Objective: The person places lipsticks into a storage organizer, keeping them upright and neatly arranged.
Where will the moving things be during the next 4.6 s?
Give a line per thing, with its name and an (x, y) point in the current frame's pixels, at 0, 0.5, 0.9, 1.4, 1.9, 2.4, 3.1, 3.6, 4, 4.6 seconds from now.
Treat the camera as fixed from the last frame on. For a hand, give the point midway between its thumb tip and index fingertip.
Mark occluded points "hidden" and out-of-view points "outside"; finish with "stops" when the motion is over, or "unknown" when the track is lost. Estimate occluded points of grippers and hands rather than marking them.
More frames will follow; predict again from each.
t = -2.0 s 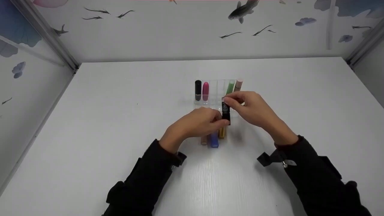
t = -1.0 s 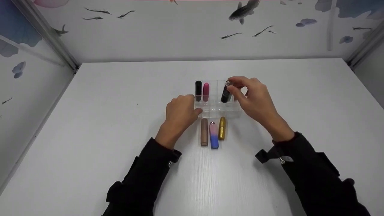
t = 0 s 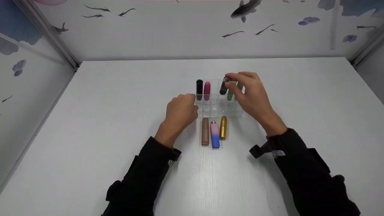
right hand: (229, 82) (228, 83) (228, 84) (227, 86) (227, 87) (231, 83) (249, 91) (244, 111) stops

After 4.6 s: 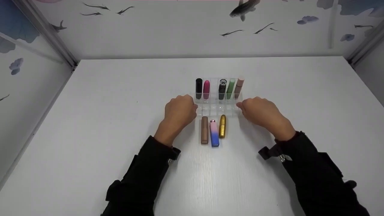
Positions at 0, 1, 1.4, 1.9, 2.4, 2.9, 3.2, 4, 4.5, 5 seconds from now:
tan lipstick tube: (205, 130) (205, 130) (205, 130) (199, 136) (198, 137) (199, 133) (211, 119) (216, 91) stops
left hand: (197, 109) (203, 117) (204, 121) (200, 124) (201, 125) (205, 123) (212, 107) (209, 83) (210, 83) (213, 85)
right hand: (243, 110) (242, 109) (243, 109) (243, 110) (242, 109) (244, 110) (243, 109) (242, 101) (227, 106) (226, 107)

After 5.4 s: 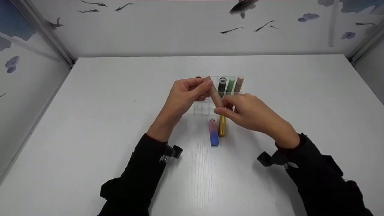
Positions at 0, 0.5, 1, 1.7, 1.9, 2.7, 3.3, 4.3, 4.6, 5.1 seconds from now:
tan lipstick tube: (214, 93) (214, 96) (213, 97) (213, 97) (213, 97) (213, 97) (213, 97) (216, 83) stops
left hand: (214, 85) (216, 85) (218, 86) (219, 87) (219, 86) (218, 86) (216, 87) (222, 77) (222, 76) (220, 78)
right hand: (222, 113) (222, 119) (219, 120) (219, 121) (219, 121) (238, 110) stops

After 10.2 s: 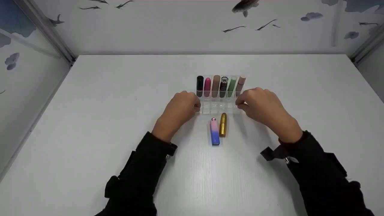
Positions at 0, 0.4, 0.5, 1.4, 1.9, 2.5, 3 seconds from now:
gold lipstick tube: (223, 125) (223, 125) (223, 125) (227, 127) (226, 127) (224, 117) (224, 110)
right hand: (240, 107) (230, 117) (230, 119) (231, 125) (232, 125) (231, 118) (231, 112)

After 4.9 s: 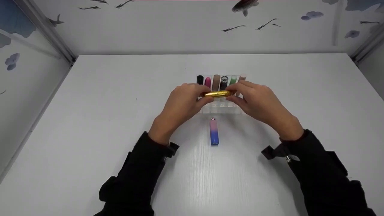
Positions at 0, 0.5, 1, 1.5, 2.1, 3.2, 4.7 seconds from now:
gold lipstick tube: (218, 94) (219, 96) (220, 97) (223, 100) (225, 102) (227, 104) (235, 85)
left hand: (215, 99) (216, 105) (217, 111) (221, 116) (226, 121) (227, 123) (208, 104)
right hand: (231, 97) (230, 97) (229, 95) (229, 94) (228, 93) (227, 95) (240, 77)

